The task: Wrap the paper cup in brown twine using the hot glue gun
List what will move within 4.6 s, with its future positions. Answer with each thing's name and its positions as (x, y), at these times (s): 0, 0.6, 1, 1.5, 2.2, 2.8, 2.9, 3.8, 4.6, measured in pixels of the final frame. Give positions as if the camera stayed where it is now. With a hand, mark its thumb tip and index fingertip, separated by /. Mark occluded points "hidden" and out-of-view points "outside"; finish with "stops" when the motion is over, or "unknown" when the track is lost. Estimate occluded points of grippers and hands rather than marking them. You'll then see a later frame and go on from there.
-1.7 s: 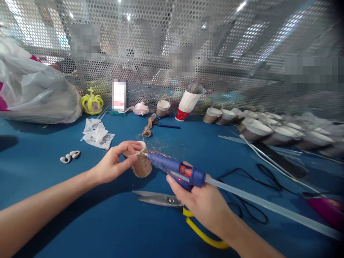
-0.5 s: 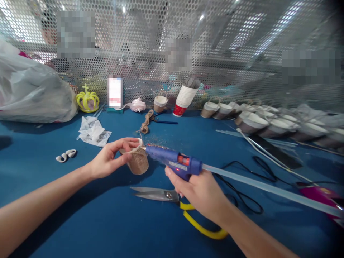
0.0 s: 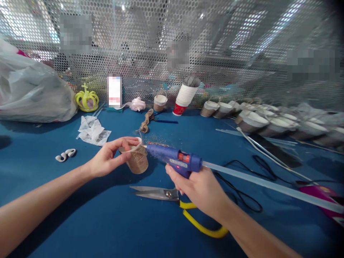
blue hot glue gun: (176, 158) (170, 167) (175, 158) (176, 154) (176, 157) (175, 162) (176, 159) (179, 134) (181, 142)
right hand: (167, 168)/(177, 183) (164, 174)/(164, 179) (168, 166)/(176, 178) (168, 164)/(175, 175) (168, 168)/(173, 176) (165, 172)/(172, 182) (167, 170)/(173, 178) (179, 137)/(179, 147) (143, 157)/(147, 162)

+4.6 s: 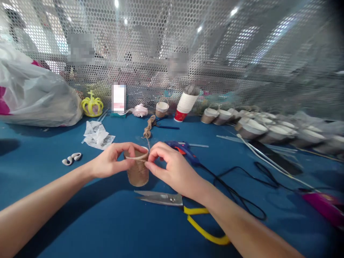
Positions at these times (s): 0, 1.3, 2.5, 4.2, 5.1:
twine-wrapped paper cup: (138, 168) (138, 178) (140, 167) (133, 169) (133, 170)
bundle of brown twine: (149, 127) (149, 127) (149, 127) (146, 99) (136, 112)
left hand: (137, 160)/(131, 164) (132, 165)/(129, 165) (132, 162)/(131, 161) (135, 155)/(130, 158) (135, 156)/(131, 159)
right hand: (148, 162)/(152, 166) (154, 159)/(154, 160) (153, 162)/(149, 164) (149, 92)/(144, 96) (141, 105)/(134, 101)

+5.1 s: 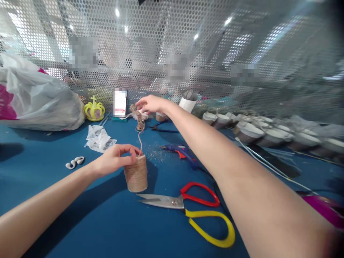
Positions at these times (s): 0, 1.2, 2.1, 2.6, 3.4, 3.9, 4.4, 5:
twine-wrapped paper cup: (136, 173) (141, 168) (147, 166) (147, 167) stops
blue hot glue gun: (180, 150) (183, 151) (180, 175) (177, 175) (178, 175) (177, 178) (180, 174) (181, 172)
right hand: (142, 110)/(135, 107) (187, 158)/(188, 158) (172, 184)/(171, 183) (168, 181)/(176, 186) (170, 183)/(177, 188) (168, 182)/(177, 190) (171, 183)/(173, 186) (174, 178)/(175, 183)

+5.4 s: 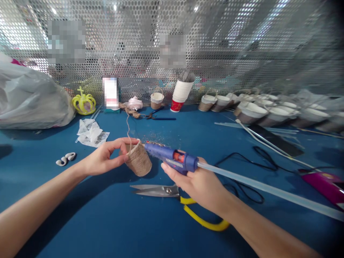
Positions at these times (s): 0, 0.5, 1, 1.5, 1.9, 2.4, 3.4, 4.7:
blue hot glue gun: (172, 157) (168, 164) (172, 160) (173, 158) (173, 158) (167, 167) (170, 130) (170, 136)
right hand: (164, 165)/(166, 170) (164, 170)/(165, 174) (163, 170)/(168, 177) (164, 168)/(170, 180) (164, 167)/(169, 179) (162, 177)/(161, 177) (168, 131)/(170, 141) (149, 132)/(152, 135)

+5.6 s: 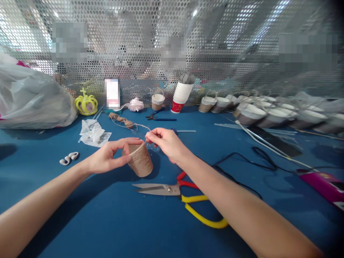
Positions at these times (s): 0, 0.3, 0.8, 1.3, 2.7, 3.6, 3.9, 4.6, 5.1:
blue hot glue gun: (173, 133) (173, 133) (173, 133) (173, 133) (173, 133) (173, 133) (171, 134) (168, 135) (185, 140)
left hand: (131, 156)/(126, 161) (131, 156)/(126, 161) (134, 161)/(125, 160) (133, 161)/(127, 160) (133, 158)/(134, 158) (135, 155)/(132, 162) (135, 155)/(132, 163) (135, 155)/(130, 160) (135, 153)/(131, 158)
right hand: (146, 134)/(147, 138) (143, 135)/(145, 140) (141, 136)/(144, 142) (141, 136)/(145, 144) (143, 140)/(145, 146) (141, 138)/(145, 145) (128, 134)/(130, 137) (173, 143)/(176, 143) (173, 150)/(173, 150)

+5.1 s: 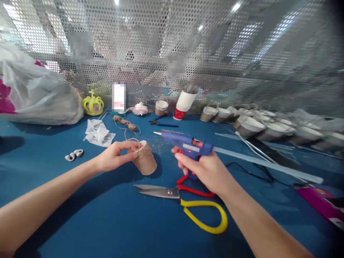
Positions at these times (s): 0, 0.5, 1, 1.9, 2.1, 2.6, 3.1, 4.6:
blue hot glue gun: (188, 145) (172, 162) (169, 165) (173, 160) (170, 164) (171, 164) (175, 158) (172, 164)
right hand: (175, 154)/(175, 154) (165, 169)/(169, 170) (162, 169)/(170, 174) (167, 166)/(166, 169) (166, 168)/(165, 170) (165, 172)/(166, 175) (168, 166)/(177, 177) (166, 169)/(167, 173)

